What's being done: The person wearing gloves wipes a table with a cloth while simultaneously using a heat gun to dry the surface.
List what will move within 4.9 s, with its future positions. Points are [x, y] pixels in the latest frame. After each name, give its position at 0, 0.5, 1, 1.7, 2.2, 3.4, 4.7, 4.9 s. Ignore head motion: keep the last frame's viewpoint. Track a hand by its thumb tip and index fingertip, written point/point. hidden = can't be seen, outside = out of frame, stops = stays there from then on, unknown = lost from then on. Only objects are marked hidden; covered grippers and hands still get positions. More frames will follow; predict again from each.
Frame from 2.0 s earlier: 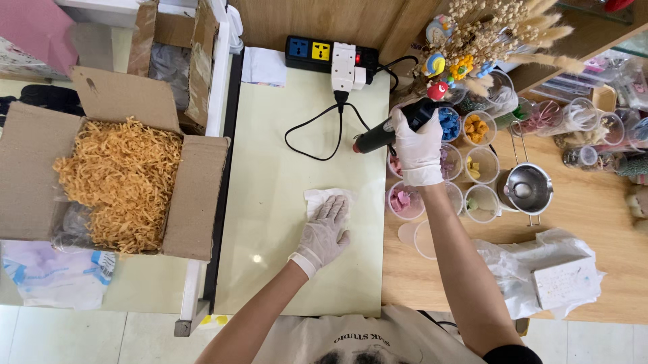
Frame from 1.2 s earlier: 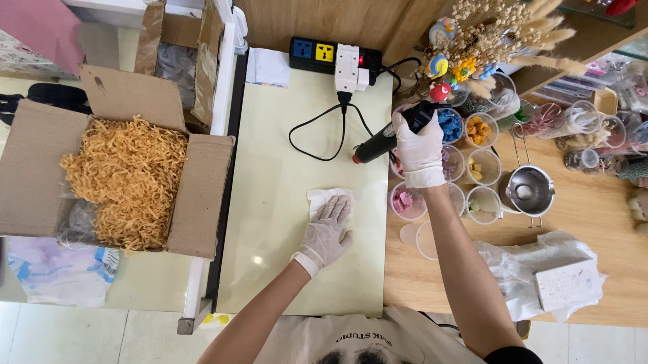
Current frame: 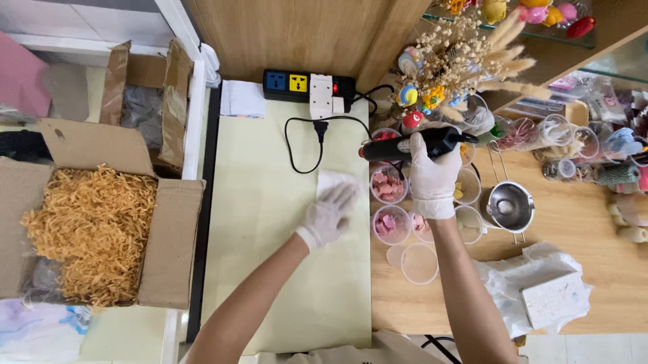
white wiping cloth: [335, 187] [284, 207] [271, 284] [248, 276] [234, 184] [294, 183] [315, 199] [353, 276]
black heat gun with red nozzle: [410, 146] [363, 179] [319, 190] [305, 191] [312, 188] [380, 191] [404, 228] [426, 237]
left hand: [344, 218]/[352, 186] [305, 238]/[301, 205] [297, 314]/[289, 278] [276, 300]/[264, 269] [268, 216]/[257, 184] [314, 207]/[315, 182] [331, 235]/[334, 205] [352, 319]/[366, 280]
right hand: [414, 135]/[426, 129] [367, 174]/[376, 165] [318, 185]/[328, 174] [306, 184]/[317, 172] [315, 181]/[325, 172] [384, 184]/[397, 175] [409, 224]/[422, 213] [432, 231]/[445, 223]

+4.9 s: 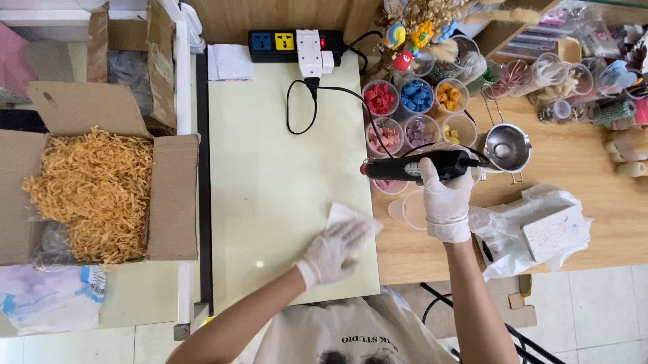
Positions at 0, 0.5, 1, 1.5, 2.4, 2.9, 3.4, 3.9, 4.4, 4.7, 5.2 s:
white wiping cloth: [350, 221] [280, 151] [270, 230] [346, 252] [223, 221] [255, 181] [309, 110] [233, 122] [313, 243] [349, 240] [287, 247]
black heat gun with red nozzle: [415, 167] [406, 168] [395, 170] [384, 175] [282, 190] [342, 160] [377, 133] [373, 148] [398, 218] [413, 232] [398, 238]
left hand: [353, 261]/[363, 223] [303, 177]/[300, 147] [291, 254]/[293, 225] [345, 286]/[353, 254] [268, 238]/[240, 210] [291, 203]/[270, 170] [334, 130]/[326, 103] [271, 143]/[254, 113] [324, 280]/[331, 247] [357, 274]/[364, 243] [318, 271]/[306, 242]
right hand: [421, 160]/[432, 151] [413, 161]/[424, 154] [398, 166]/[405, 157] [392, 172]/[401, 165] [293, 194]/[299, 176] [333, 165]/[348, 149] [384, 134]/[401, 123] [384, 153]/[399, 140] [400, 223]/[406, 206] [426, 236]/[434, 222] [455, 251]/[441, 229]

